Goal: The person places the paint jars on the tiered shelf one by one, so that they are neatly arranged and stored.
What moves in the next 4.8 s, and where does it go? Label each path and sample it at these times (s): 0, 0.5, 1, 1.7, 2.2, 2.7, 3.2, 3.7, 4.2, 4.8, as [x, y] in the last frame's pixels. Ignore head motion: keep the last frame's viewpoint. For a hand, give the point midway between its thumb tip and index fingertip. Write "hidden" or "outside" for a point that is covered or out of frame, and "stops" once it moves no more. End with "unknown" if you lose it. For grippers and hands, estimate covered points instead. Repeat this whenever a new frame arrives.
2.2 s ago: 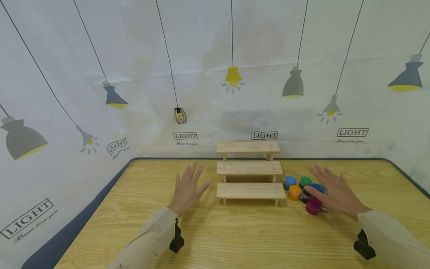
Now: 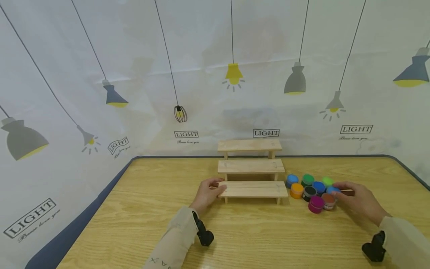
light blue lidded paint jar: [333, 193] [338, 195] [338, 196] [347, 184] [320, 171] [281, 164] [252, 153] [237, 145] [230, 141] [229, 142]
right hand: [326, 186] [330, 188] [329, 191] [337, 179] [312, 167] [275, 161] [249, 151] [234, 144] [228, 140] [228, 140]

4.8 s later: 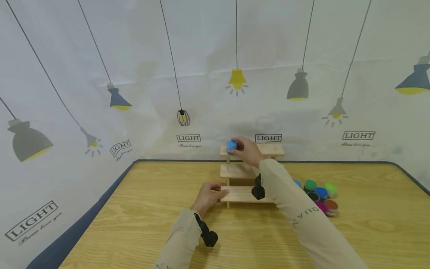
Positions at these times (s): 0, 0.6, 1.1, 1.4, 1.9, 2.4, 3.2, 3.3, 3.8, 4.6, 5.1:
right hand: [231, 145] [231, 145] [235, 143] [240, 142] [256, 151] [286, 156] [320, 187] [321, 191] [321, 197] [322, 201] [324, 201]

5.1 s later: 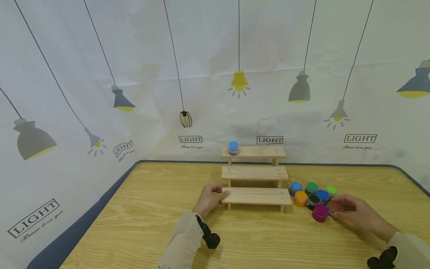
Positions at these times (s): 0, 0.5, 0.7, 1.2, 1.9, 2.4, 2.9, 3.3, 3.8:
reddish brown paint jar: [335, 208] [335, 208] [337, 207] [338, 195] [298, 175] [271, 163] [257, 151] [255, 148] [253, 148]
right hand: [326, 204] [326, 204] [327, 202] [329, 188] [291, 171] [265, 160] [252, 149] [251, 145] [250, 145]

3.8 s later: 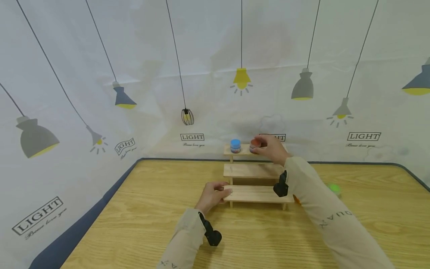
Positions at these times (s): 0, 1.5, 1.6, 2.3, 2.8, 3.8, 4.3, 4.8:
right hand: [252, 143] [253, 142] [254, 142] [264, 147] [289, 156] [332, 176] [330, 183] [325, 185]

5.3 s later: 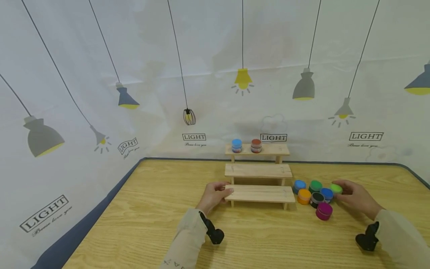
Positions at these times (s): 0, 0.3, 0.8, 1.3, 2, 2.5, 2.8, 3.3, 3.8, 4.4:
lime green paint jar: [336, 190] [336, 190] [342, 187] [340, 180] [312, 163] [290, 153] [283, 148] [275, 143] stops
right hand: [326, 186] [327, 187] [333, 182] [332, 175] [306, 159] [285, 150] [278, 146] [271, 141] stops

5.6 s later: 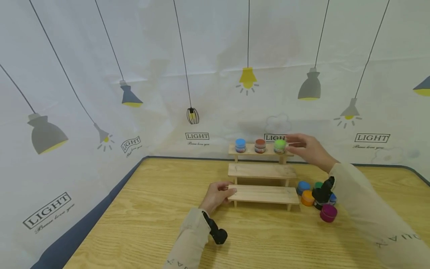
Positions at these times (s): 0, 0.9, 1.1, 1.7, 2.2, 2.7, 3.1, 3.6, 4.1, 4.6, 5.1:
right hand: [283, 141] [314, 167] [321, 172] [327, 182] [325, 188] [323, 190] [322, 190] [322, 191] [322, 192] [323, 193] [326, 189]

